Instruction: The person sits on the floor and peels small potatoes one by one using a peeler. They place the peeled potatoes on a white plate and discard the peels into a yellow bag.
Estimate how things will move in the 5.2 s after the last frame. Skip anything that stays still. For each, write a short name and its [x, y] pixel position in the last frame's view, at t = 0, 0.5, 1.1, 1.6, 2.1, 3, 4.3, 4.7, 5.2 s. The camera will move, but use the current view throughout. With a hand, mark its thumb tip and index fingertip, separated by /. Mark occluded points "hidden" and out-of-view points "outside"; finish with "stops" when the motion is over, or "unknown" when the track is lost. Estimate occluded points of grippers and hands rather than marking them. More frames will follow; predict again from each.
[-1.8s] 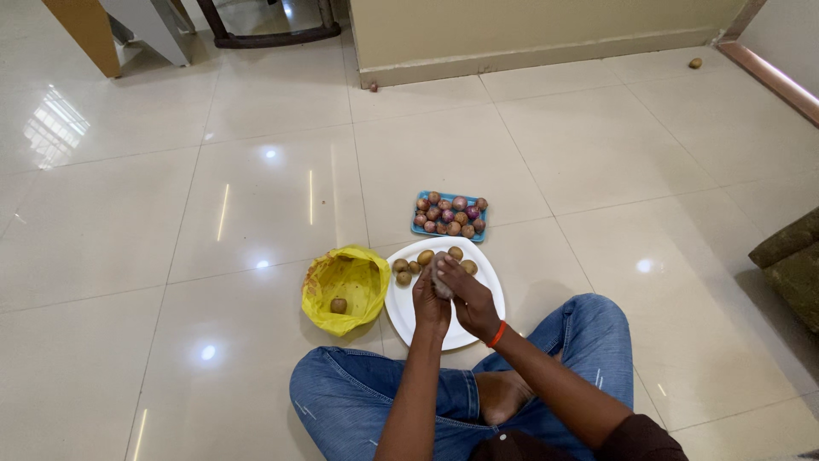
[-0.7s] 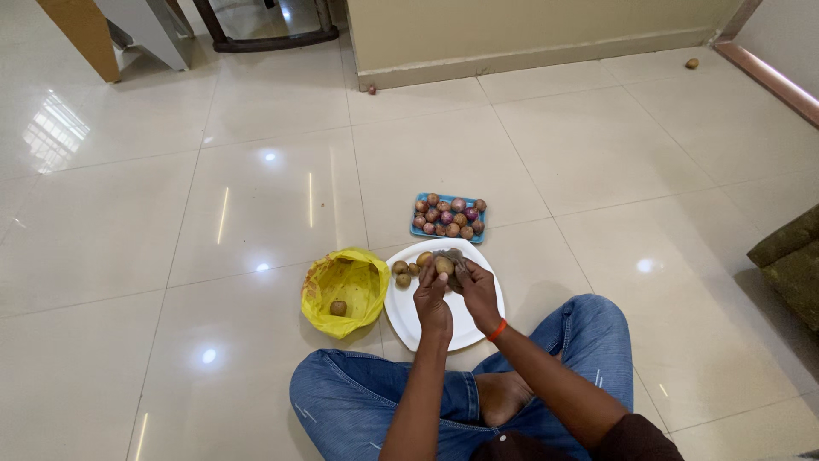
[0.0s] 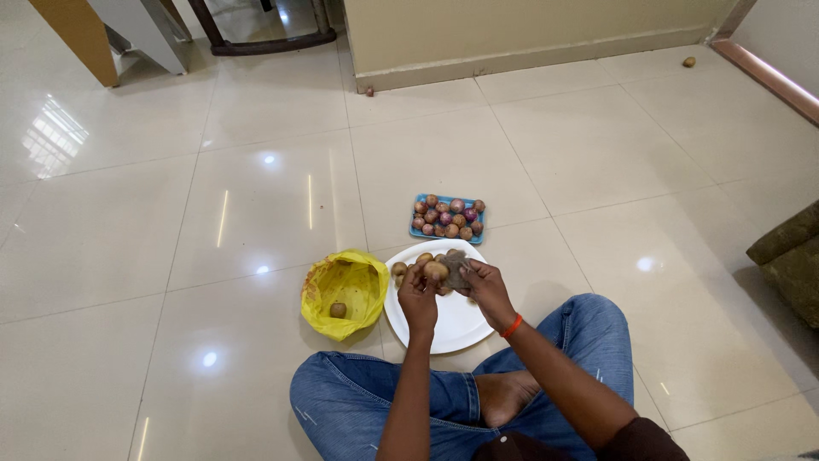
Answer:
gray scrubbing pad: [454, 269] [437, 271] [453, 283] [452, 289] [460, 273] [451, 281] [453, 278] [458, 283] [461, 285]
left hand: [436, 271]/[428, 261] [428, 274]/[428, 269] [434, 294]/[444, 283] [440, 286]/[428, 273] [438, 281]/[432, 267] [433, 290]/[442, 279] [449, 292]/[436, 278] [455, 296]/[443, 277] [425, 285]/[422, 274]
right hand: [462, 266]/[452, 266] [443, 287]/[437, 277] [452, 268]/[442, 282] [451, 284]/[446, 284] [475, 269]/[458, 267] [450, 277]/[441, 272] [453, 275]/[446, 269] [456, 274]/[447, 275] [468, 270]/[458, 272]

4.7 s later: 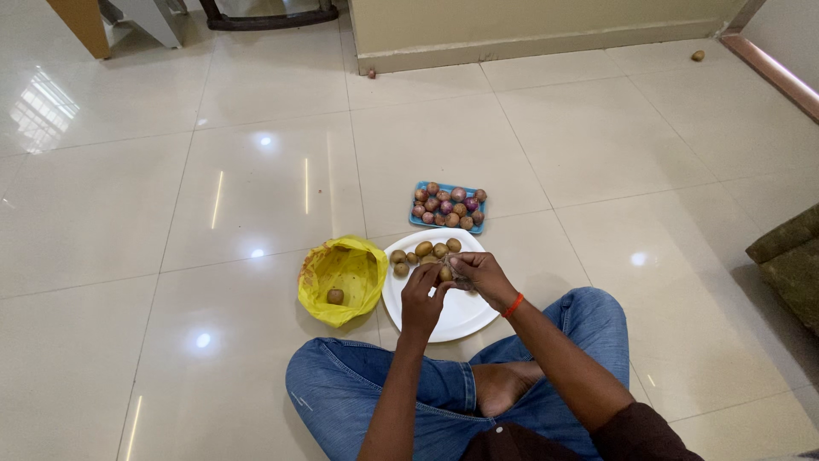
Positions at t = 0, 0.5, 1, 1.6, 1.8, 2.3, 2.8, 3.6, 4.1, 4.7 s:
gray scrubbing pad: [457, 270] [459, 272] [471, 272] [459, 275] [461, 267] [463, 278] [480, 280] [483, 306] [485, 308] [480, 297]
small oval brown potato: [444, 273] [428, 267] [335, 293] [406, 272] [430, 272] [432, 289] stops
left hand: [454, 283]/[442, 264] [423, 271]/[421, 260] [314, 291]/[329, 283] [402, 278]/[406, 268] [420, 277]/[432, 269] [431, 288]/[435, 292] [413, 289]/[410, 285] [359, 285]/[354, 266] [370, 291]/[358, 269] [366, 267]/[372, 265]
right hand: [455, 261]/[446, 261] [467, 257]/[456, 259] [473, 267]/[469, 263] [468, 270]/[460, 267] [468, 265]/[459, 259] [473, 286]/[459, 272] [485, 276]/[476, 272] [497, 308]/[483, 295] [498, 308]/[484, 296] [491, 296]/[481, 284]

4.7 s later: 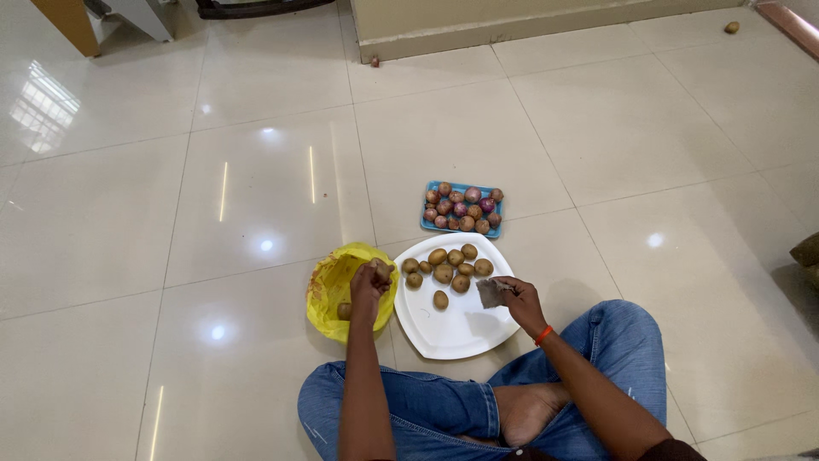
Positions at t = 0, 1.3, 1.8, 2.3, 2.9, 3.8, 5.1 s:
gray scrubbing pad: [490, 292] [444, 266] [437, 259] [433, 253] [448, 242] [448, 248] [454, 251]
round brown potato: [380, 270] hidden hidden hidden [440, 248] [438, 251] [447, 261]
left hand: [373, 264]/[378, 262] [441, 262]/[445, 248] [432, 253]/[441, 243] [433, 252]/[437, 240] [432, 252]/[440, 241] [434, 257]/[437, 241] [441, 267]/[439, 248]
right hand: [501, 290]/[491, 278] [460, 278]/[441, 267] [451, 271]/[431, 259] [447, 263]/[425, 255] [459, 249]/[442, 227] [463, 257]/[447, 235] [467, 259]/[454, 242]

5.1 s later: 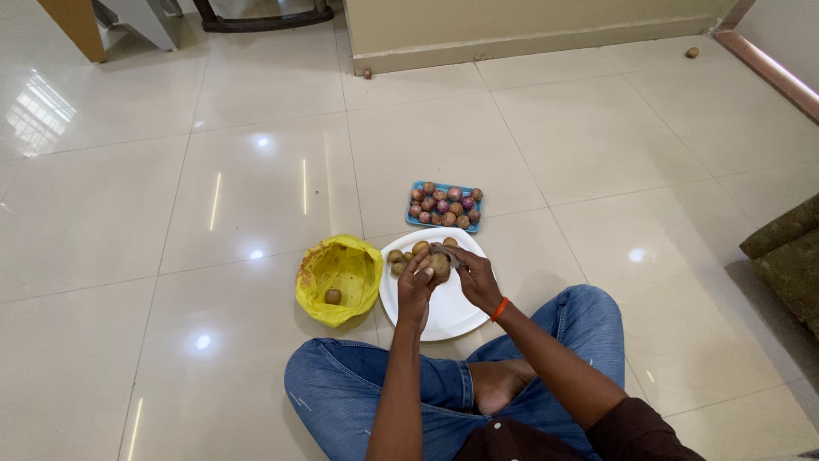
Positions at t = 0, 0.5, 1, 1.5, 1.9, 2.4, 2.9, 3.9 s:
gray scrubbing pad: [444, 254] [429, 274] [433, 271] [439, 267] stops
right hand: [457, 262]/[444, 246] [452, 284]/[436, 277] [458, 279]/[436, 267] [458, 281]/[441, 261] [464, 283]/[443, 260] [457, 277]/[439, 260] [458, 273]/[438, 257] [449, 279]/[439, 257]

